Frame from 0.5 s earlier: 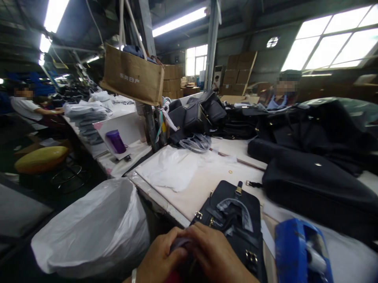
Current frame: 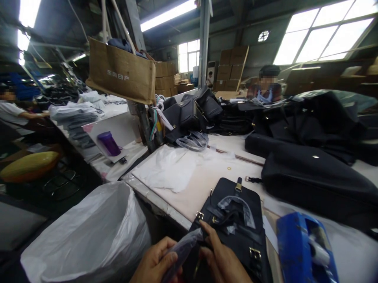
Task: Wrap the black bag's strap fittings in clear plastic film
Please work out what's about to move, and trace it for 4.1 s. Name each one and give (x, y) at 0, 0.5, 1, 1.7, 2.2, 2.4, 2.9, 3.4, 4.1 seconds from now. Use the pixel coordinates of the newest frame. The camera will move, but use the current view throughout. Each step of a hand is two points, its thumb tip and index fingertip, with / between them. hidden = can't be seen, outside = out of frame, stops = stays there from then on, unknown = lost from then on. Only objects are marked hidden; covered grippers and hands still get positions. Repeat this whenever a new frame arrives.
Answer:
clear plastic film sleeve: (184, 249) (192, 257) (197, 261) (205, 272) outside (207, 278) outside outside (189, 280)
black bag strap: (230, 236) (253, 245) (263, 242) (271, 254) (264, 251) (256, 251) (250, 242) (248, 245) (227, 271)
left hand: (179, 252)/(181, 256) (186, 256)/(178, 269) (189, 265)/(190, 251) (197, 269)/(198, 275) (202, 276)/outside (200, 271)/(197, 279) (197, 274)/(195, 282) (201, 282)/outside (191, 270)/(188, 279)
right hand: (206, 253)/(200, 223) (215, 271)/(201, 237) (216, 266)/(212, 268) outside/(215, 277) outside/(209, 280) outside/(210, 271) outside outside/(211, 279) outside

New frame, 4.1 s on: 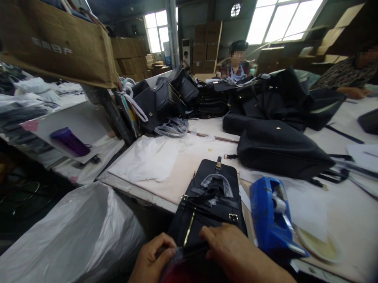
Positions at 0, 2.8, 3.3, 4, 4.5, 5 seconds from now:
clear plastic film sleeve: (176, 257) hidden (185, 216) (196, 211) (195, 211) (194, 207)
black bag strap: (198, 246) (187, 216) (190, 212) (199, 209) (205, 204) (203, 203)
right hand: (214, 253)/(206, 250) (192, 222)/(191, 215) (194, 216)/(198, 216) (201, 209)/(200, 210) (214, 197)/(212, 198) (210, 203)/(209, 200)

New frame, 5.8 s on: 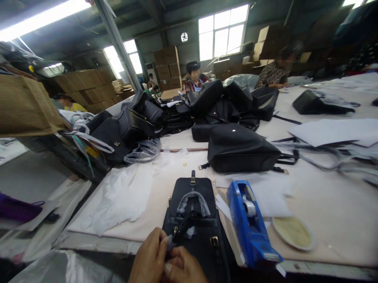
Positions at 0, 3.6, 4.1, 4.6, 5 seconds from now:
clear plastic film sleeve: (169, 244) (157, 282) (162, 271) (162, 279) (168, 270)
right hand: (164, 270)/(167, 259) (167, 263)/(166, 270) (170, 266)/(168, 270) outside/(169, 276) outside/(167, 273)

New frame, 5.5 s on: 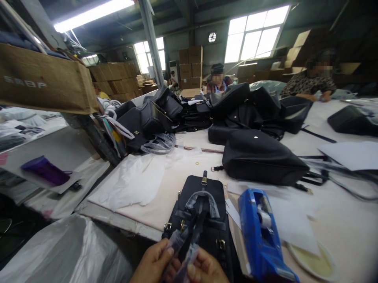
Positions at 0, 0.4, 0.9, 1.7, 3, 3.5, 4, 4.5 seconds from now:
left hand: (178, 248)/(179, 257) (181, 259)/(188, 257) (181, 260)/(185, 261) (180, 250)/(181, 266) (181, 247)/(179, 236) (178, 240)/(180, 249) (182, 240)/(180, 252) (182, 232)/(179, 245)
right hand: (192, 269)/(180, 254) (190, 253)/(191, 250) (193, 248)/(193, 251) (200, 230)/(187, 222) (196, 245)/(195, 243) (194, 245)/(192, 252) (202, 236)/(194, 231) (203, 225)/(192, 222)

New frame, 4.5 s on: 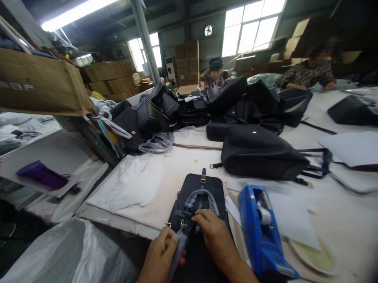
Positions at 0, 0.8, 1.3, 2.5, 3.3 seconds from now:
clear plastic film sleeve: (178, 250) (184, 238) (184, 232) (180, 230) (184, 228)
black bag strap: (190, 227) (199, 214) (198, 213) (195, 212) (200, 206)
left hand: (181, 233)/(178, 245) (189, 215)/(188, 221) (190, 212)/(189, 219) (189, 209)/(188, 216) (193, 206)/(192, 212)
right hand: (201, 224)/(191, 222) (208, 217)/(200, 211) (207, 222)/(200, 217) (197, 218)/(192, 221) (209, 211)/(203, 209)

